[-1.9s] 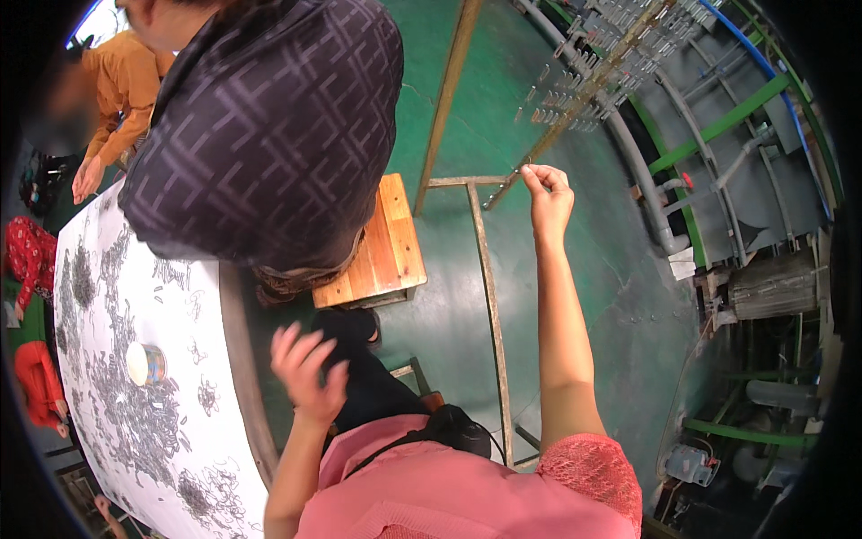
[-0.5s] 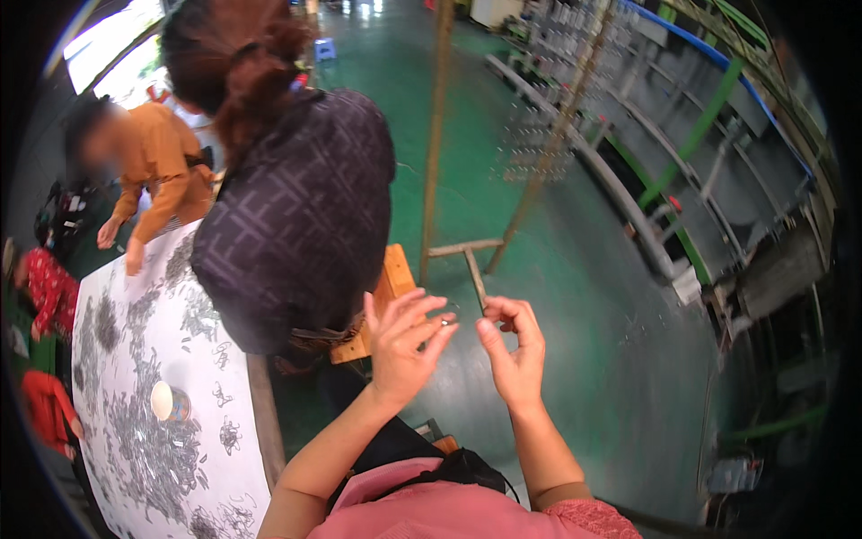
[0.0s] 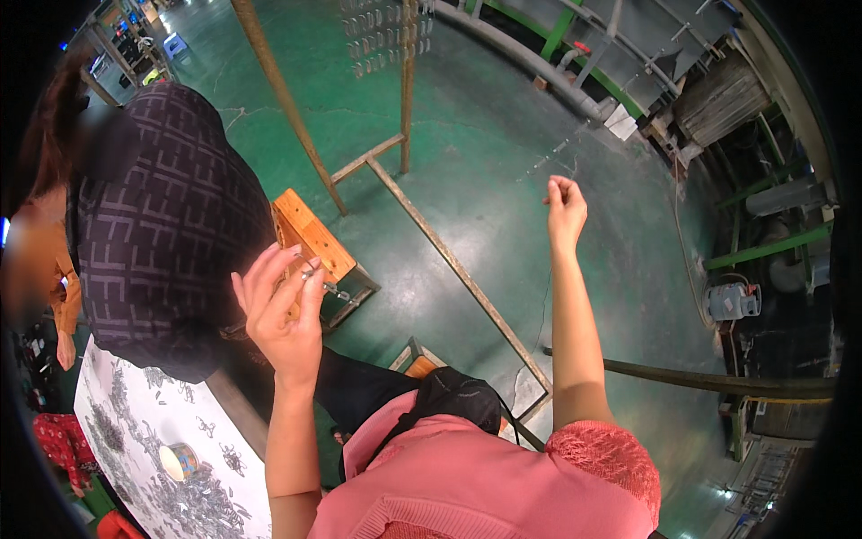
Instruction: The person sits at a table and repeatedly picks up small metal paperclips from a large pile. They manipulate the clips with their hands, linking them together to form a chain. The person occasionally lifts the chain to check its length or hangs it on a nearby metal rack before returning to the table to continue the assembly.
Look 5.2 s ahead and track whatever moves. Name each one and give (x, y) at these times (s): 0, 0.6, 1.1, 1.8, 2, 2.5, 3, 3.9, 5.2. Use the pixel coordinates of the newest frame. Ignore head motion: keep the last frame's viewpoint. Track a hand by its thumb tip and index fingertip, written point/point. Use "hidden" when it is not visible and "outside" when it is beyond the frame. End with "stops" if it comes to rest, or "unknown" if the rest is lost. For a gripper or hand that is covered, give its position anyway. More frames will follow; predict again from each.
short chain of metal clips and hooks: (331, 288) (337, 287) (333, 279) (329, 280) (327, 281) (304, 301) (281, 323) (237, 485) (240, 461)
long chain of metal clips and hooks: (593, 123) (612, 118) (619, 113) (607, 109) (607, 115) (609, 123) hidden hidden hidden
left hand: (316, 278)/(314, 265) (328, 281)/(323, 271) (335, 284)/(331, 273) (317, 280)/(318, 267) (314, 279)/(315, 266) unknown
right hand: (550, 183)/(552, 180) (569, 158)/(577, 158) (567, 167)/(572, 167) (541, 164)/(548, 166) (546, 170)/(552, 171) (554, 184)/(557, 188) (544, 186)/(545, 186) (281, 414)/(281, 409) (275, 445)/(277, 438)

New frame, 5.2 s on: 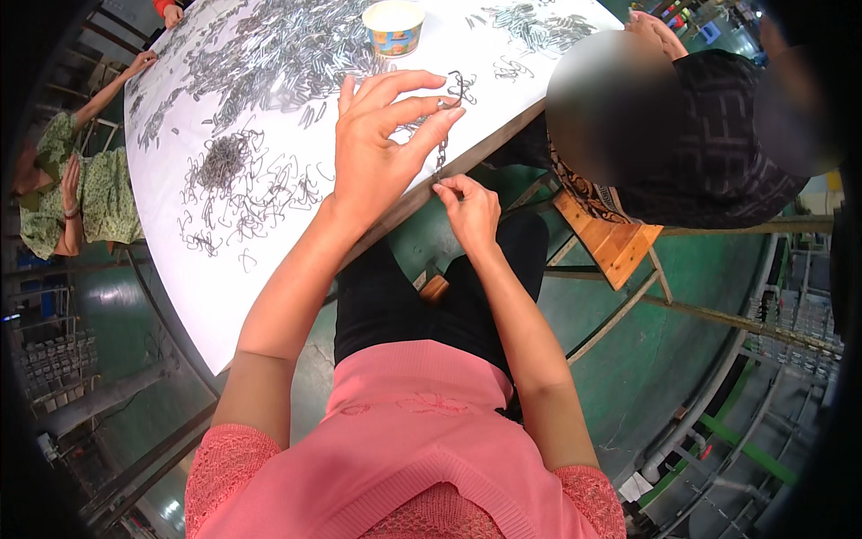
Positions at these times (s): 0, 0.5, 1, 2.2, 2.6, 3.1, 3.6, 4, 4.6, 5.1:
short chain of metal clips and hooks: (443, 143) (445, 167) (453, 200) (430, 231) (391, 243) (392, 224) (382, 241) hidden hidden hidden
silver metal clip: hidden hidden hidden (352, 112) (391, 186) (380, 204) hidden hidden hidden hidden
left hand: (452, 121)/(445, 112) (454, 144)/(454, 133) (448, 214)/(450, 205) (349, 119)/(351, 107) (391, 198)/(388, 187) (382, 216)/(378, 212) (391, 243)/(382, 238) (393, 246)/(385, 226) (405, 244)/(402, 222) (408, 246)/(405, 234)
right hand: (439, 187)/(446, 189) (450, 211)/(461, 192) (458, 208)/(463, 197) (450, 232)/(454, 230) (406, 240)/(412, 237) (396, 233)/(401, 228) (437, 184)/(432, 173) (292, 217)/(275, 210) (258, 183)/(253, 178) (260, 166)/(262, 163)

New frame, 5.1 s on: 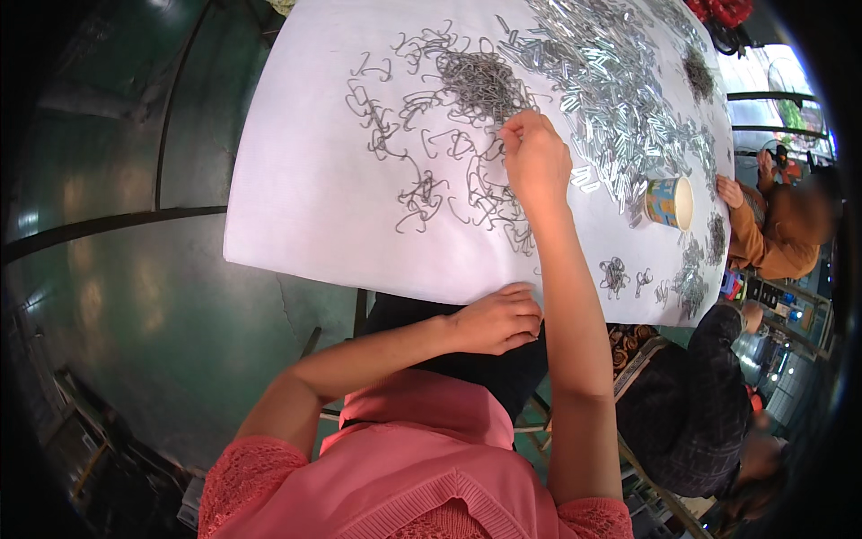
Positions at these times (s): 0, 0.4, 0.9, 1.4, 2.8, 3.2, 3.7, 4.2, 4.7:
short chain of metal clips and hooks: hidden hidden (536, 334) (546, 340) (549, 355) (553, 348) (524, 321) hidden hidden
bent wire hook: (500, 132) (549, 147) (583, 304) (566, 335) (555, 350) hidden hidden hidden hidden
left hand: (529, 340)/(537, 333) (530, 339)/(533, 333) (534, 337)/(541, 331) (537, 342)/(552, 333) (563, 346)/(559, 340) (551, 356)/(554, 351) (529, 335)/(538, 325) (538, 338)/(556, 319) (537, 342)/(554, 328)
right hand: (503, 134)/(507, 134) (553, 161)/(552, 157) (581, 311)/(577, 306) (565, 346)/(561, 343) (549, 359)/(552, 358) (546, 354)/(553, 350) (516, 203)/(512, 193) (426, 153)/(401, 143) (459, 134)/(434, 113)

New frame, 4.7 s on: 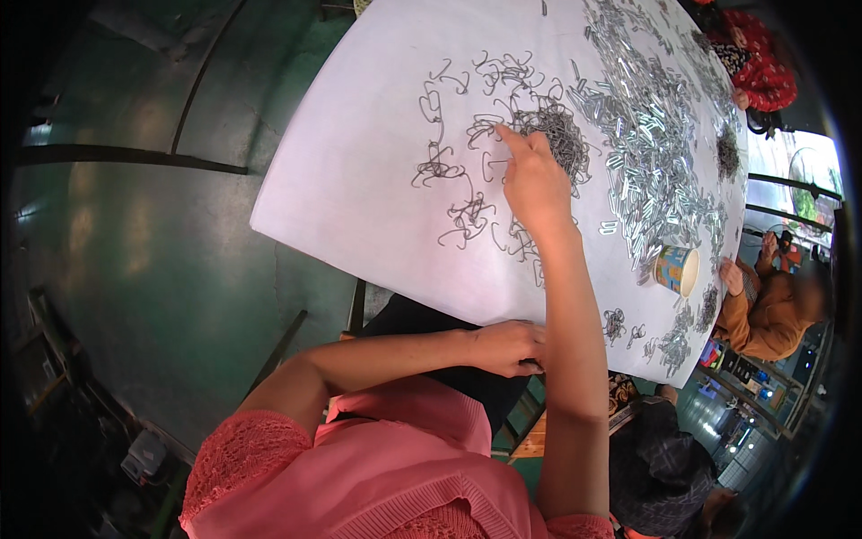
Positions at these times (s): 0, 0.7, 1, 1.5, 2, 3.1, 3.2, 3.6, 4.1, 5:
short chain of metal clips and hooks: hidden hidden hidden (548, 360) (555, 369) (551, 376) (547, 375) (563, 382) (532, 365) hidden
bent wire hook: hidden (444, 180) (511, 196) (586, 347) (570, 366) (566, 378) (561, 378) hidden hidden hidden
silver metal clip: hidden hidden hidden hidden hidden (604, 257) (589, 318) (576, 379) hidden hidden
left hand: (534, 372)/(552, 362) (533, 369)/(554, 357) (531, 367)/(547, 358) (543, 364)/(549, 356) (549, 369)/(561, 364) (597, 262)/(595, 249) (585, 323)/(581, 312) (566, 386)/(569, 381) (535, 375)/(542, 372) (536, 375)/(559, 361)
right hand: (512, 164)/(493, 138) (449, 178)/(457, 169) (514, 197)/(511, 202) (588, 355)/(579, 347) (567, 374)/(563, 368) (558, 384)/(559, 381) (555, 383)/(555, 380) (553, 386)/(554, 382) (587, 358)/(592, 349) (498, 174)/(498, 146)

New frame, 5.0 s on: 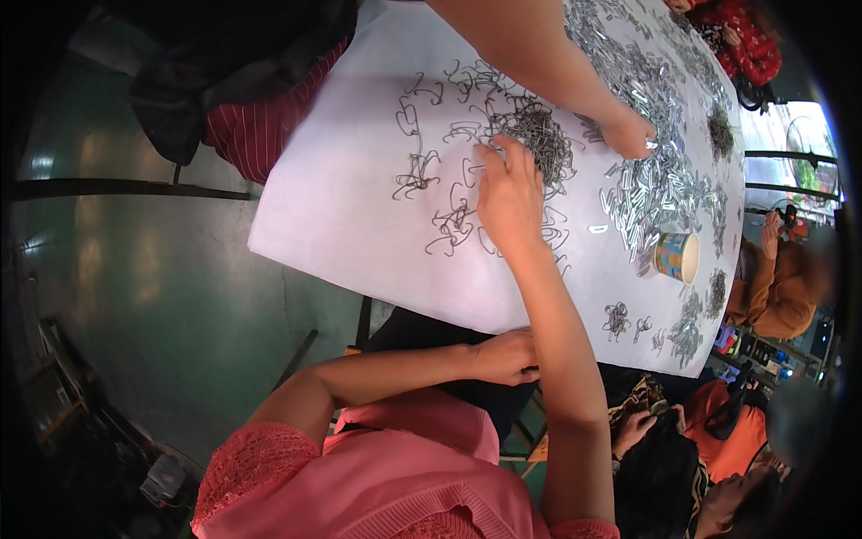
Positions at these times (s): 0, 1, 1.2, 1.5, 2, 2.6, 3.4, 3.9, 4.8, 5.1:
tangled bunch of wire hooks: (536, 132) (520, 134) (544, 137) (554, 137) (516, 120) stops
bent wire hook: hidden hidden hidden hidden hidden hidden hidden (524, 208) (520, 213) (582, 250)
left hand: (540, 376)/(561, 361) (541, 375)/(549, 371) (541, 374)/(542, 371) (540, 376)/(540, 372) (540, 376)/(540, 370) (535, 373)/(537, 368) stops
right hand: (483, 179)/(480, 152) (521, 151)/(525, 124) (534, 144)/(534, 124) (559, 134)/(559, 117) (561, 199)/(551, 181) (545, 214)/(548, 210) (543, 219)/(547, 211) (530, 214)/(534, 209) (533, 217)/(531, 213) (588, 253)/(583, 256)

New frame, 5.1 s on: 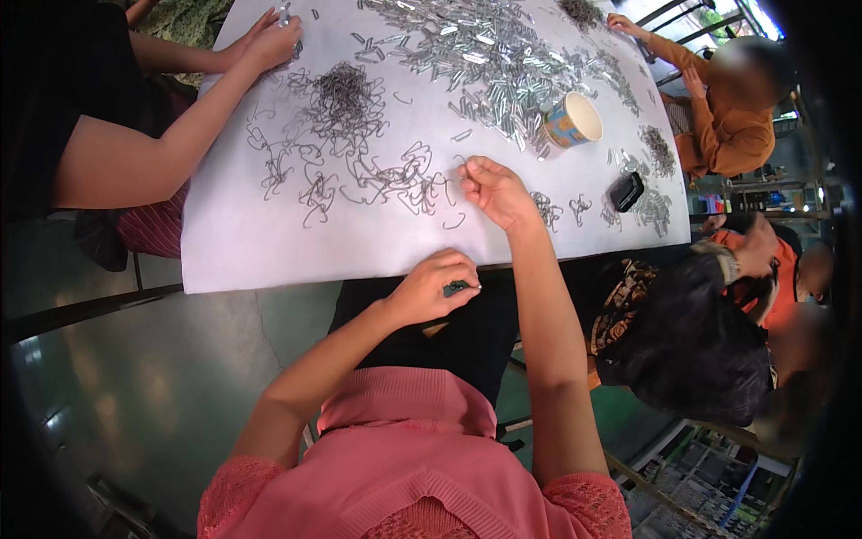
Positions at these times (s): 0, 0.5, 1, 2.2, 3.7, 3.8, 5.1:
short chain of metal clips and hooks: (466, 287) (468, 280) (477, 283) (484, 293) (484, 281) (481, 280) hidden
bent wire hook: (459, 163) (478, 182) (495, 288) (511, 293) hidden hidden hidden
left hand: (471, 294)/(472, 286) (472, 286)/(472, 279) (476, 289)/(477, 281) (454, 135)/(447, 123) (492, 292)/(493, 285) (489, 291)/(490, 283) (484, 295)/(482, 289)
right hand: (467, 163)/(464, 168) (483, 188)/(482, 184) (503, 284)/(514, 277) (507, 302)/(520, 306) (536, 275)/(542, 267) (542, 267)/(547, 258) (402, 138)/(402, 135)

